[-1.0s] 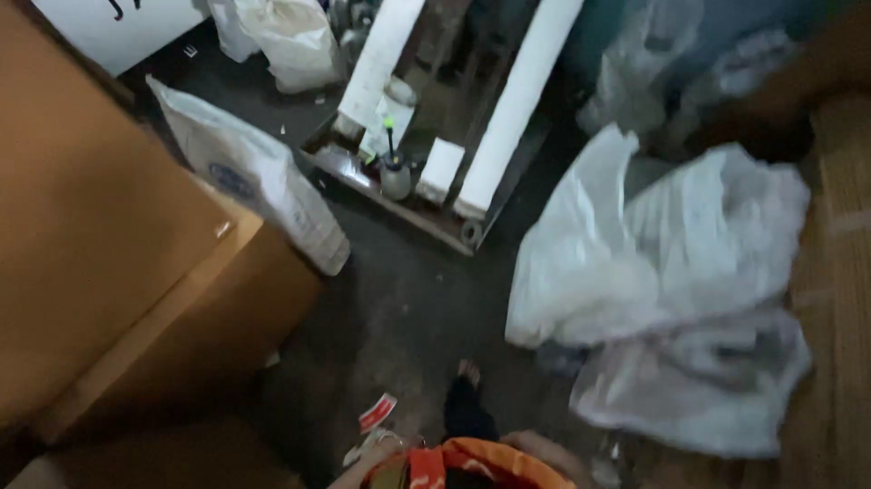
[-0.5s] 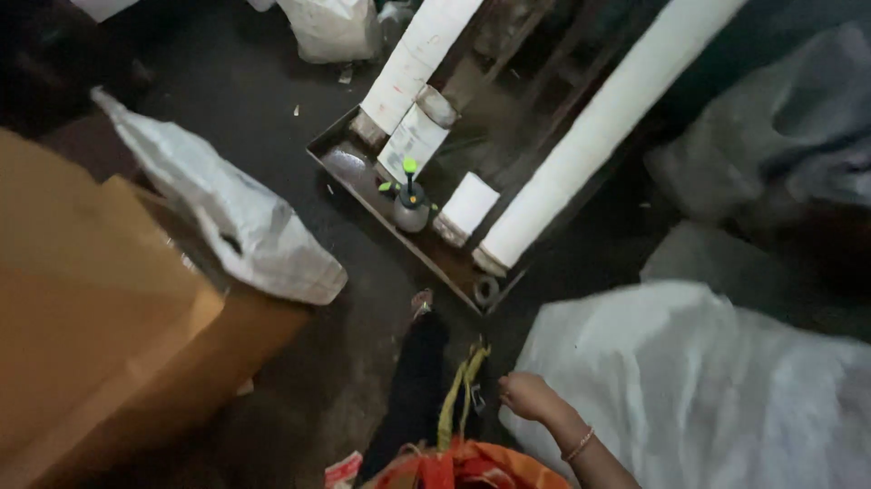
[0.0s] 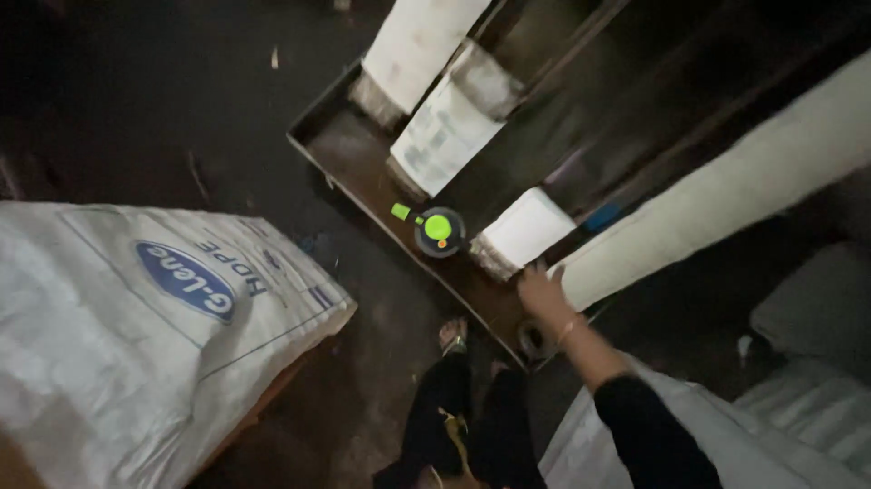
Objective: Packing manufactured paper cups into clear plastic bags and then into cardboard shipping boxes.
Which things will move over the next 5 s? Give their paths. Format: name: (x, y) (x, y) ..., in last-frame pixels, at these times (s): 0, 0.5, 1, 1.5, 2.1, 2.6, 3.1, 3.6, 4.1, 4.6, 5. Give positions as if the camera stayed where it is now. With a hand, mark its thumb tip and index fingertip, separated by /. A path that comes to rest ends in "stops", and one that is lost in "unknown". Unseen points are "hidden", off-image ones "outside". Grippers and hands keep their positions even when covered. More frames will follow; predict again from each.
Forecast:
stack of white printed paper cup blanks: (542, 215) (547, 220) (483, 364) (442, 390) (461, 412) outside outside outside outside outside outside
stack of white printed paper cup blanks: (517, 236) (517, 236) (517, 236) (514, 239) (544, 299) outside outside outside outside outside outside
right hand: (529, 295)/(526, 283) (516, 232)/(508, 213) (483, 336)/(482, 314) (484, 247)/(480, 232) (531, 327)/(525, 297) unknown

